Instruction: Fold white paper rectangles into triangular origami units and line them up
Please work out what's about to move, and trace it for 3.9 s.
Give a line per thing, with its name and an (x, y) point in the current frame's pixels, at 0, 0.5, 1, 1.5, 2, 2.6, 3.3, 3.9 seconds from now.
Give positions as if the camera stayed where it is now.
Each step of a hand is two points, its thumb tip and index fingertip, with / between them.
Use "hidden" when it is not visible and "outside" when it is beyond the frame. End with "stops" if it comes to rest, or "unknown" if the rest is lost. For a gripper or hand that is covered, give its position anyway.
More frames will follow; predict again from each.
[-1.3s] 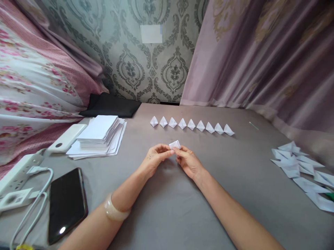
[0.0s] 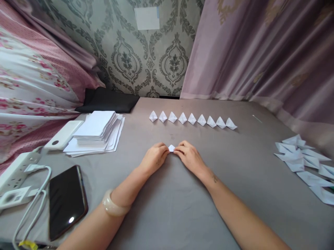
right hand: (175, 151)/(173, 152) (175, 148)/(174, 151) (175, 149)/(173, 147) (175, 150)/(175, 149) (175, 150)/(176, 156) (175, 151)/(171, 150) (175, 153)/(171, 153) (182, 152)/(179, 152)

